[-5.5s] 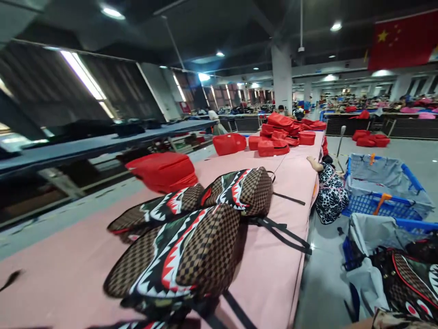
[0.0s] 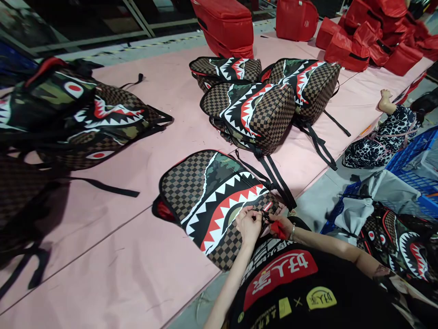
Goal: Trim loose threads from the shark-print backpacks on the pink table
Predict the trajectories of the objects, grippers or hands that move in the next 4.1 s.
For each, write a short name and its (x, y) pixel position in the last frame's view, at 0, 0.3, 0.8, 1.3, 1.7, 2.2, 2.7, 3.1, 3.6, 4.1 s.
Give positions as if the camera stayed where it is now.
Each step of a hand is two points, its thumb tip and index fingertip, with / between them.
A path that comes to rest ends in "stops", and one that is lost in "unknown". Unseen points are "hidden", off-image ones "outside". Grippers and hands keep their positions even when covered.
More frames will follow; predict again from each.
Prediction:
checkered shark-print backpack: (218, 207) (219, 206) (223, 204) (226, 201) (226, 202) stops
small red thread snips: (276, 227) (284, 227) hidden hidden hidden hidden (278, 187) stops
left hand: (258, 213)/(259, 216) (253, 212)/(254, 216) (285, 223)/(283, 213) (288, 219)/(287, 214) (284, 226)/(283, 221) (285, 227)/(284, 222) (285, 227)/(284, 221) (283, 225)/(283, 220) (282, 224)/(282, 219) (279, 226)/(279, 221)
right hand: (267, 214)/(267, 223) (274, 211)/(275, 215) (282, 195)/(279, 194) (277, 195)/(274, 197) (272, 201)/(271, 201) (271, 204)/(271, 203) (279, 191)/(280, 190) (276, 192)/(276, 192) stops

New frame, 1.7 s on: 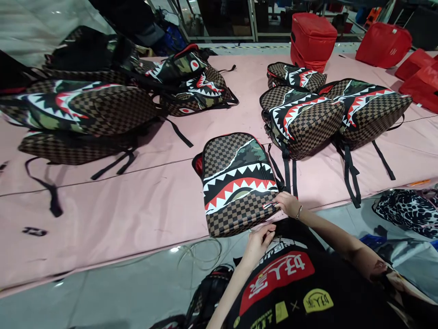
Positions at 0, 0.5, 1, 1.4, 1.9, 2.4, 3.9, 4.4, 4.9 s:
checkered shark-print backpack: (238, 184) (236, 185) (238, 184) (238, 184) (237, 184) (236, 185) (233, 186) (232, 188) (229, 187)
left hand: (274, 233)/(276, 228) (274, 236)/(276, 230) (274, 235)/(277, 230) (274, 232)/(276, 227) (273, 231)/(276, 226) (270, 231)/(272, 226) (262, 228)/(267, 223) (262, 206)/(262, 206) (255, 186)/(257, 195)
right hand: (275, 204)/(275, 204) (273, 206)/(274, 205) (286, 198)/(288, 198) (283, 198)/(283, 198) (281, 199)/(282, 198) (281, 199)/(282, 199) (275, 202)/(278, 200) (275, 192)/(278, 192) (274, 184)/(275, 182)

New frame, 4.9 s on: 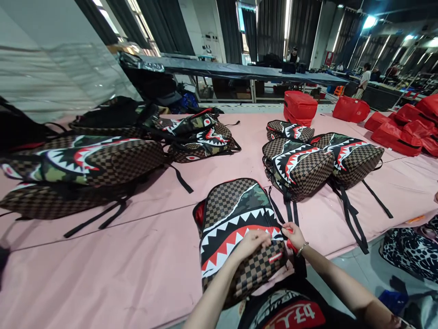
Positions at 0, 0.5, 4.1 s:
checkered shark-print backpack: (240, 238) (239, 234) (224, 215)
small red thread snips: (289, 243) (274, 213) hidden
left hand: (268, 234)/(269, 244) (248, 196)/(249, 197) (241, 225)/(241, 222)
right hand: (282, 230)/(283, 228) (272, 214)/(272, 212) (227, 243)/(235, 238)

